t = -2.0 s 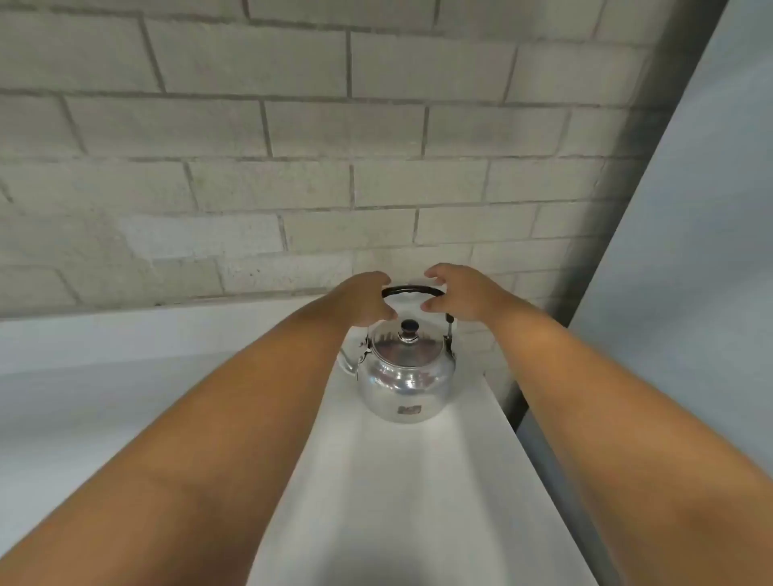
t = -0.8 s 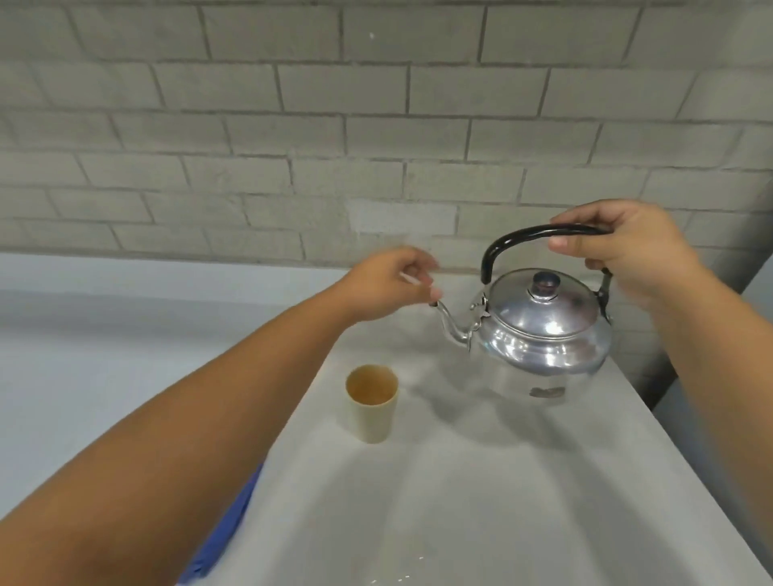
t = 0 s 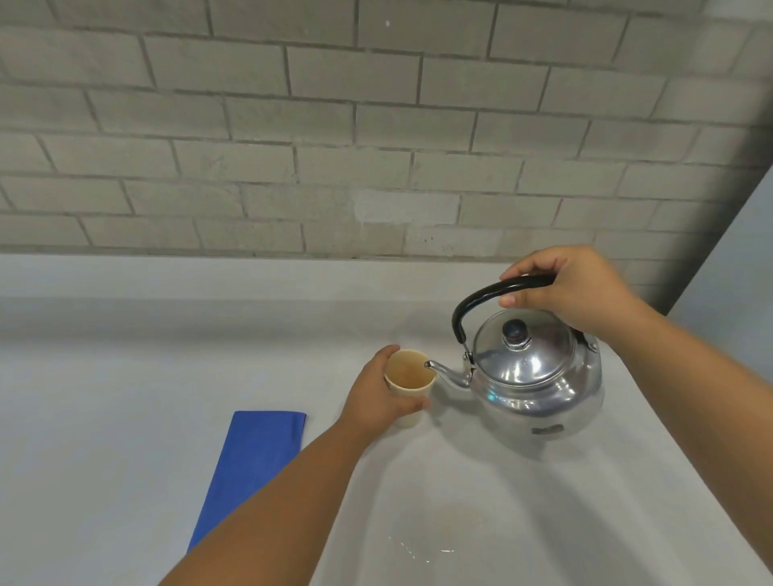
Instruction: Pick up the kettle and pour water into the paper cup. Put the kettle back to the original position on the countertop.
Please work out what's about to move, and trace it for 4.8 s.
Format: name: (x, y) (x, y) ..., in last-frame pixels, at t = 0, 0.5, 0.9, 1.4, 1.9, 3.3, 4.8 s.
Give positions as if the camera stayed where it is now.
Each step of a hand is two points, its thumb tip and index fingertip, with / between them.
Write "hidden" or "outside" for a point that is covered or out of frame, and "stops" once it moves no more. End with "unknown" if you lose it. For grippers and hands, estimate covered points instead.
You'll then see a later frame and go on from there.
silver kettle with black handle: (535, 376) (533, 371) (535, 367) (536, 366) (540, 368) (536, 369) (563, 316)
left hand: (434, 404)/(401, 346) (431, 405)/(403, 350) (431, 406)/(405, 351) (431, 406)/(405, 351) (431, 408)/(405, 351) (434, 408)/(403, 347) (562, 263)/(554, 262)
right hand: (496, 304)/(498, 277) (480, 301)/(485, 281) (479, 296)/(480, 278) (479, 296)/(482, 277) (478, 297)/(481, 278) (490, 295)/(495, 275) (599, 262)/(586, 262)

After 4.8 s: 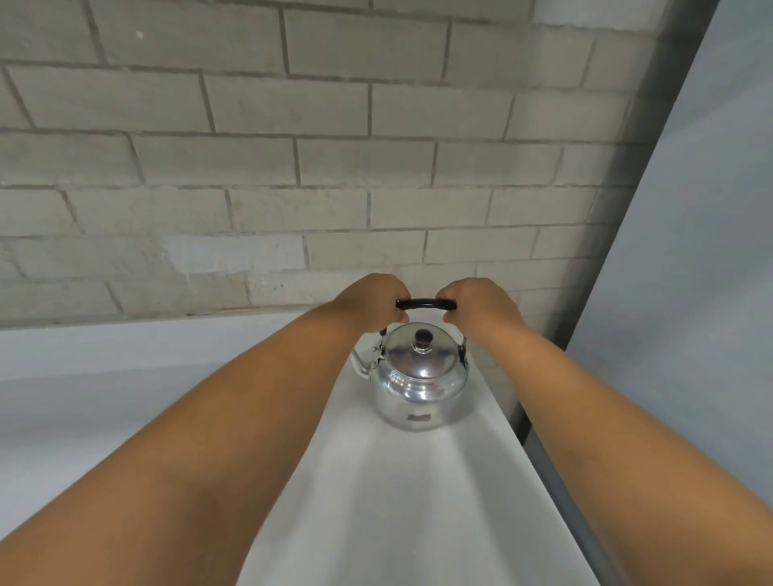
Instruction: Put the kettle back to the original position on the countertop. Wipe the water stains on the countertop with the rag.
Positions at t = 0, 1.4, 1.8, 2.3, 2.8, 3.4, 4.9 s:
left hand: (408, 316)/(400, 316) (11, 435)/(8, 384) outside outside outside outside outside
right hand: (451, 312)/(440, 312) (42, 389)/(36, 350) outside outside outside outside/(248, 583) outside

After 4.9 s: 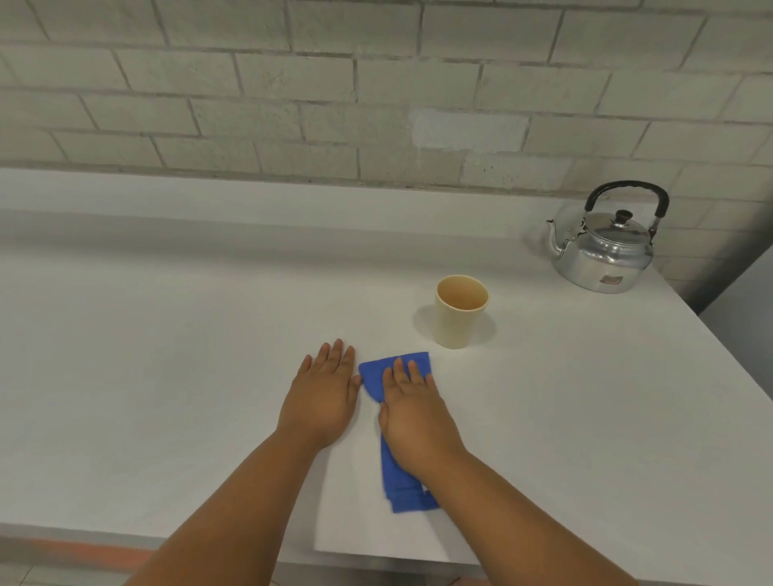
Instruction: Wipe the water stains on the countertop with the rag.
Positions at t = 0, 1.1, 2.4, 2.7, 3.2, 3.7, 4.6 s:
blue folded rag: (396, 433) (503, 426) (459, 434) (435, 376) (333, 342) (313, 376) (319, 374)
left hand: (354, 372)/(347, 342) (353, 372)/(347, 342) (439, 430)/(397, 368) (433, 430)/(424, 407) (302, 395)/(312, 388) (285, 412)/(267, 400) (351, 421)/(335, 432)
right hand: (389, 395)/(391, 358) (497, 389)/(499, 358) (445, 344)/(448, 354) (431, 299)/(421, 302) (326, 248)/(324, 250) (315, 310)/(324, 310) (311, 346)/(305, 320)

